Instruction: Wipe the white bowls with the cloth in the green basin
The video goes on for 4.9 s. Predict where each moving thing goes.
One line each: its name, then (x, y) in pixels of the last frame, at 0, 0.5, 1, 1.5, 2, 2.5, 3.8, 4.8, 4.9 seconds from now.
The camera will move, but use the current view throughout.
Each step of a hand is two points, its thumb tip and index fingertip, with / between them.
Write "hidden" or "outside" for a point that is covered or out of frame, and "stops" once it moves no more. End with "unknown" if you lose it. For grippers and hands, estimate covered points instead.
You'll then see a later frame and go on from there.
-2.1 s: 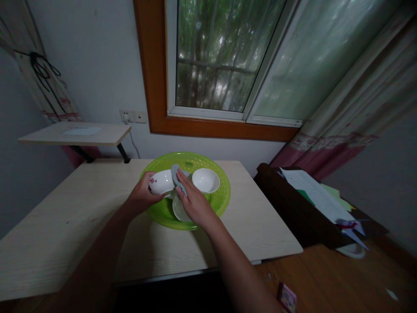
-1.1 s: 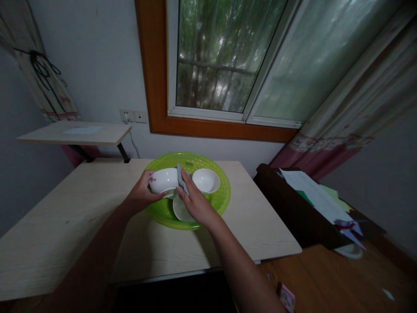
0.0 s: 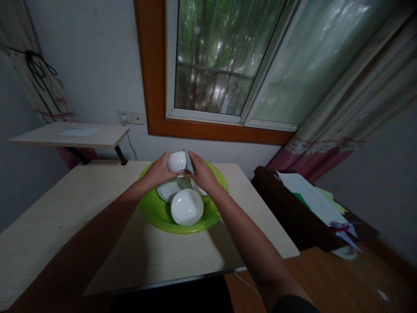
white bowl with red pattern: (177, 163) (171, 165) (169, 166) (170, 162) (172, 158) (165, 159) (176, 164) (169, 163) (168, 164)
grey cloth: (189, 162) (178, 163) (177, 161) (180, 163) (186, 164) (175, 162) (190, 165) (180, 164) (177, 161)
left hand: (179, 173)/(174, 159) (175, 174)/(171, 162) (175, 176)/(172, 164) (175, 172)/(167, 159) (174, 168)/(163, 156) (174, 169)/(165, 159) (177, 174)/(174, 158) stops
right hand: (186, 171)/(187, 151) (183, 177)/(178, 159) (179, 179)/(173, 162) (183, 176)/(179, 159) (184, 171)/(185, 157) (177, 183)/(170, 164) (181, 173)/(187, 154) (184, 179)/(177, 159) (182, 181)/(172, 162)

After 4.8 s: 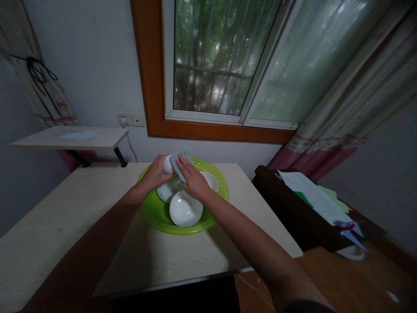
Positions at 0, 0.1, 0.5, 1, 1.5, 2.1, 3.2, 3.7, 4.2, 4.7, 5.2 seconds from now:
white bowl with red pattern: (168, 164) (167, 165) (174, 163) (168, 166) (168, 166) (167, 159) (166, 157) (173, 163) (171, 164) (176, 162) (177, 166)
grey cloth: (179, 164) (176, 162) (188, 166) (175, 164) (176, 166) (177, 166) (176, 164) (189, 168) (183, 162) (193, 164) (192, 165)
left hand: (173, 174)/(171, 160) (173, 175)/(172, 161) (173, 173)/(169, 159) (174, 176)/(171, 162) (173, 175)/(170, 161) (172, 170)/(163, 157) (171, 167)/(161, 156) (174, 173)/(167, 160) (175, 175)/(168, 161) (174, 173)/(166, 159) (176, 176)/(172, 159)
right hand: (184, 180)/(176, 160) (182, 182)/(171, 163) (187, 176)/(188, 156) (184, 180)/(174, 161) (185, 181)/(174, 162) (186, 180)/(177, 161) (185, 180)/(177, 159) (181, 177)/(185, 155) (182, 170)/(181, 156) (183, 172)/(188, 156) (183, 174)/(187, 156)

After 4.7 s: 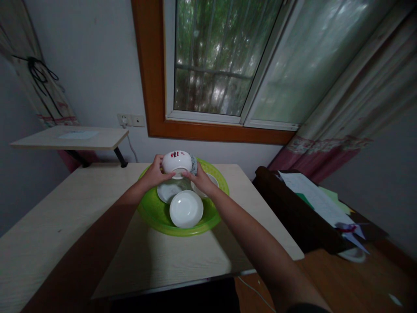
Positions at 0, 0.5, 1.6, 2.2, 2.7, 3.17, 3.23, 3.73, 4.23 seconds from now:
grey cloth: (194, 165) (192, 166) (191, 164) (190, 163) (178, 163) (188, 172) (188, 169) (185, 163) (188, 165)
right hand: (183, 173)/(188, 157) (184, 175)/(187, 156) (191, 167)/(190, 158) (191, 168)/(186, 158) (187, 179)/(176, 162) (186, 180)/(185, 159) (186, 181)/(185, 158) (185, 180)/(184, 157) (183, 177)/(185, 157)

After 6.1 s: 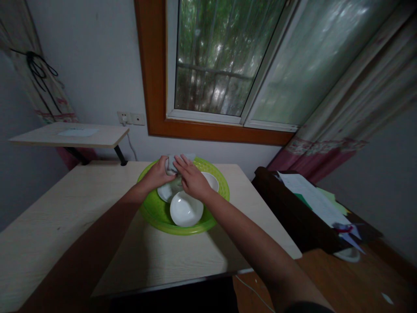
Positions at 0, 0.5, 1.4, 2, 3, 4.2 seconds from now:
white bowl with red pattern: (170, 165) (173, 159) stops
grey cloth: (177, 162) (185, 165) (178, 169) (178, 170) (175, 173) (176, 175)
left hand: (175, 175)/(171, 162) (175, 170)/(165, 157) stops
right hand: (185, 178)/(174, 162) (189, 173)/(187, 154) (187, 178)/(179, 158) stops

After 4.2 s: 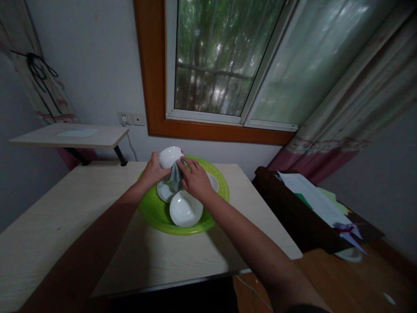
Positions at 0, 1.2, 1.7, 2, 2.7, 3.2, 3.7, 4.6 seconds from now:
grey cloth: (175, 175) (175, 175) (171, 186) stops
right hand: (184, 178)/(178, 162) (184, 179)/(178, 161) (184, 178)/(178, 160) (184, 178)/(178, 162) (184, 179)/(178, 162) (187, 180)/(183, 174) (181, 184)/(176, 184) (178, 185)/(176, 182)

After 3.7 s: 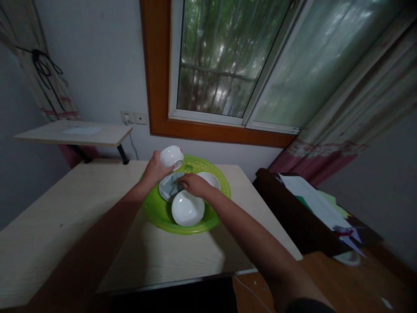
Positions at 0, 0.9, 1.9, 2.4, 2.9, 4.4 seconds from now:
grey cloth: (172, 185) (172, 184) (182, 170) (182, 168) (183, 169) (179, 165)
right hand: (183, 183)/(178, 183) (180, 185)/(178, 182) (180, 160)/(181, 160) (182, 161)/(179, 157) (183, 159)/(181, 153) (181, 159)/(177, 151)

